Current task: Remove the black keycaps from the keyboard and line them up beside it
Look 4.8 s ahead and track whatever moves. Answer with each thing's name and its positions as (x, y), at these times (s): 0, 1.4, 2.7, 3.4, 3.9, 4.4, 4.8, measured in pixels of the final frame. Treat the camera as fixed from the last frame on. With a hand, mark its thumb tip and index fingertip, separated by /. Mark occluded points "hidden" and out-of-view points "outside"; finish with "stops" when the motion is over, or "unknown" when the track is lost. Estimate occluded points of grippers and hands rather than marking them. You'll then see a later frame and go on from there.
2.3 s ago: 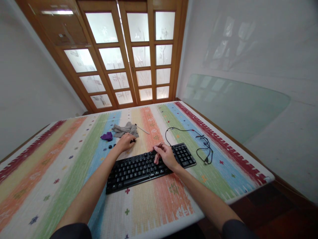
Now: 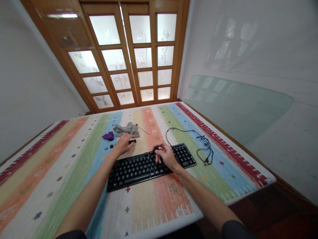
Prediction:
black keycap puller: (158, 149) (154, 150) (154, 149) (148, 148) (148, 141) (151, 143) (155, 152)
left hand: (133, 143)/(135, 140) (145, 157)/(147, 156) (145, 157)/(147, 154) (145, 158)/(146, 156) (145, 158)/(147, 154) (147, 158)/(146, 150) (148, 160)/(148, 152)
right hand: (155, 151)/(154, 149) (149, 152)/(150, 151) (149, 152)/(150, 150) (142, 152)/(144, 152) (144, 145)/(146, 147) (147, 147)/(148, 147) (152, 154)/(151, 152)

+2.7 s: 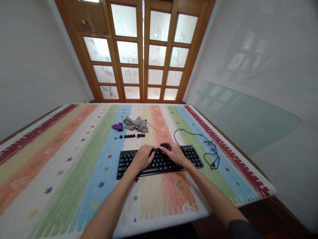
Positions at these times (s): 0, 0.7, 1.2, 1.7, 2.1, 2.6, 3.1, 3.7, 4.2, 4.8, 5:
black keycap puller: (164, 145) (158, 143) (158, 137) (163, 139) (166, 148) (168, 147) (169, 145) (172, 143) stops
black keycap: hidden hidden hidden hidden hidden (158, 149) (159, 148) (160, 145) (154, 138) (147, 135) (147, 135)
left hand: (154, 152)/(156, 149) (154, 152)/(155, 151) (154, 153)/(156, 150) (155, 153)/(155, 146) (157, 155)/(157, 147) (160, 153)/(161, 144) (160, 150)/(162, 149) (159, 147)/(162, 147) (153, 140)/(155, 141) (145, 137)/(146, 137) (145, 137)/(147, 137)
right hand: (160, 148)/(159, 146) (152, 147)/(153, 147) (153, 141)/(155, 143) (159, 142)/(158, 143) (163, 149)/(161, 148) (166, 148)/(163, 148) (168, 145)/(166, 145) (170, 143)/(168, 143) stops

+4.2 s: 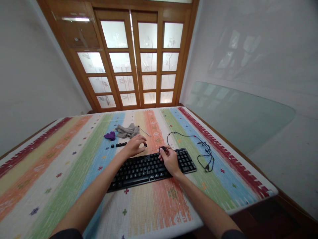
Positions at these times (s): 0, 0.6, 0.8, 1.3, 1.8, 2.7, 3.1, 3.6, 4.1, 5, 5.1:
black keycap: (146, 145) (139, 142) stops
left hand: (144, 147)/(146, 147) (138, 144)/(139, 144) (138, 145)/(140, 144) (137, 144)/(138, 143) (137, 144)/(138, 143) (137, 144)/(138, 142) (136, 144)/(140, 141) (136, 144)/(141, 140) (136, 144)/(141, 140) (153, 164)/(152, 156) (153, 164)/(152, 156)
right hand: (160, 148)/(159, 148) (161, 148)/(159, 149) (160, 148)/(159, 149) (160, 149)/(158, 149) (160, 149)/(158, 149) (159, 149)/(158, 148) (157, 151)/(157, 149) (156, 152)/(156, 149) stops

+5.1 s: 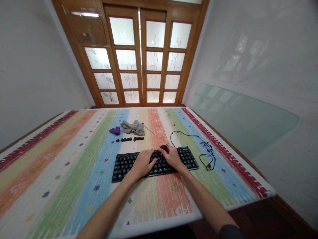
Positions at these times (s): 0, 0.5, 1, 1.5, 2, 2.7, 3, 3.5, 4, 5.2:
black keycap puller: (163, 147) (157, 144) (157, 139) (160, 138) (162, 145) (164, 146) (164, 145) (165, 145) (167, 144) (167, 145)
black keycap: hidden hidden hidden hidden hidden (156, 153) (156, 153) (156, 152) (153, 146) (146, 140)
left hand: (156, 159)/(156, 152) (156, 159)/(156, 153) (156, 159)/(156, 153) (156, 159)/(156, 154) (155, 159)/(154, 148) (157, 158)/(156, 150) (157, 156)/(156, 152) (155, 155)/(156, 153) (152, 148)/(153, 147) (146, 143)/(146, 142)
right hand: (159, 149)/(159, 148) (154, 148)/(154, 149) (154, 144)/(154, 145) (155, 141)/(157, 144) (160, 146)/(158, 147) (161, 147)/(159, 148) (162, 146)/(160, 147) (161, 146)/(159, 147) (165, 142)/(163, 144) (163, 144)/(161, 145)

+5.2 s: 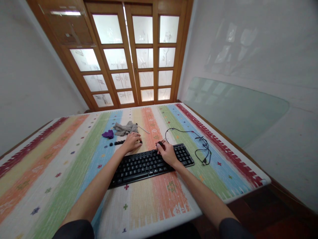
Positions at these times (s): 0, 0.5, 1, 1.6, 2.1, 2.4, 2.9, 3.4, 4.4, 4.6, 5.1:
black keycap puller: (161, 144) (161, 144) (161, 144) (161, 144) (162, 144) (161, 145) (157, 147) (157, 143) (154, 138) (157, 138) (160, 140)
left hand: (141, 144)/(141, 143) (141, 141)/(141, 140) (141, 140)/(141, 139) (141, 140)/(141, 138) (148, 146)/(149, 145) (149, 151)/(152, 148) (149, 152)/(152, 152) (149, 152)/(153, 152) (150, 152)/(152, 150) (150, 152)/(153, 148) (153, 150)/(154, 147)

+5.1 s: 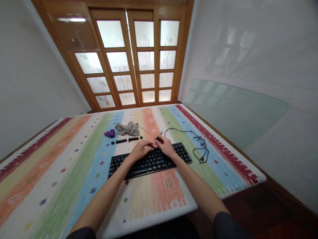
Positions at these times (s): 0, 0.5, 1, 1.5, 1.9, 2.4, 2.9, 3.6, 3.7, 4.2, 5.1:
black keycap: (151, 145) (151, 143) (149, 138) (144, 136) stops
left hand: (152, 149)/(153, 145) (151, 145)/(151, 144) (148, 140)/(148, 139) (144, 139)/(144, 138) (144, 138)/(144, 138) (143, 138)/(144, 137) (143, 139)/(144, 138) (145, 139)/(146, 136) (148, 140)/(149, 139) (153, 151)/(154, 150) (153, 151)/(155, 148)
right hand: (154, 141)/(154, 140) (155, 139)/(156, 139) (157, 137)/(158, 138) (156, 138)/(158, 138) (156, 139)/(158, 139) (156, 139)/(158, 139) (156, 139)/(157, 139) (156, 143)/(157, 143) (155, 143)/(157, 143) (152, 146)/(154, 148) (152, 139)/(154, 143)

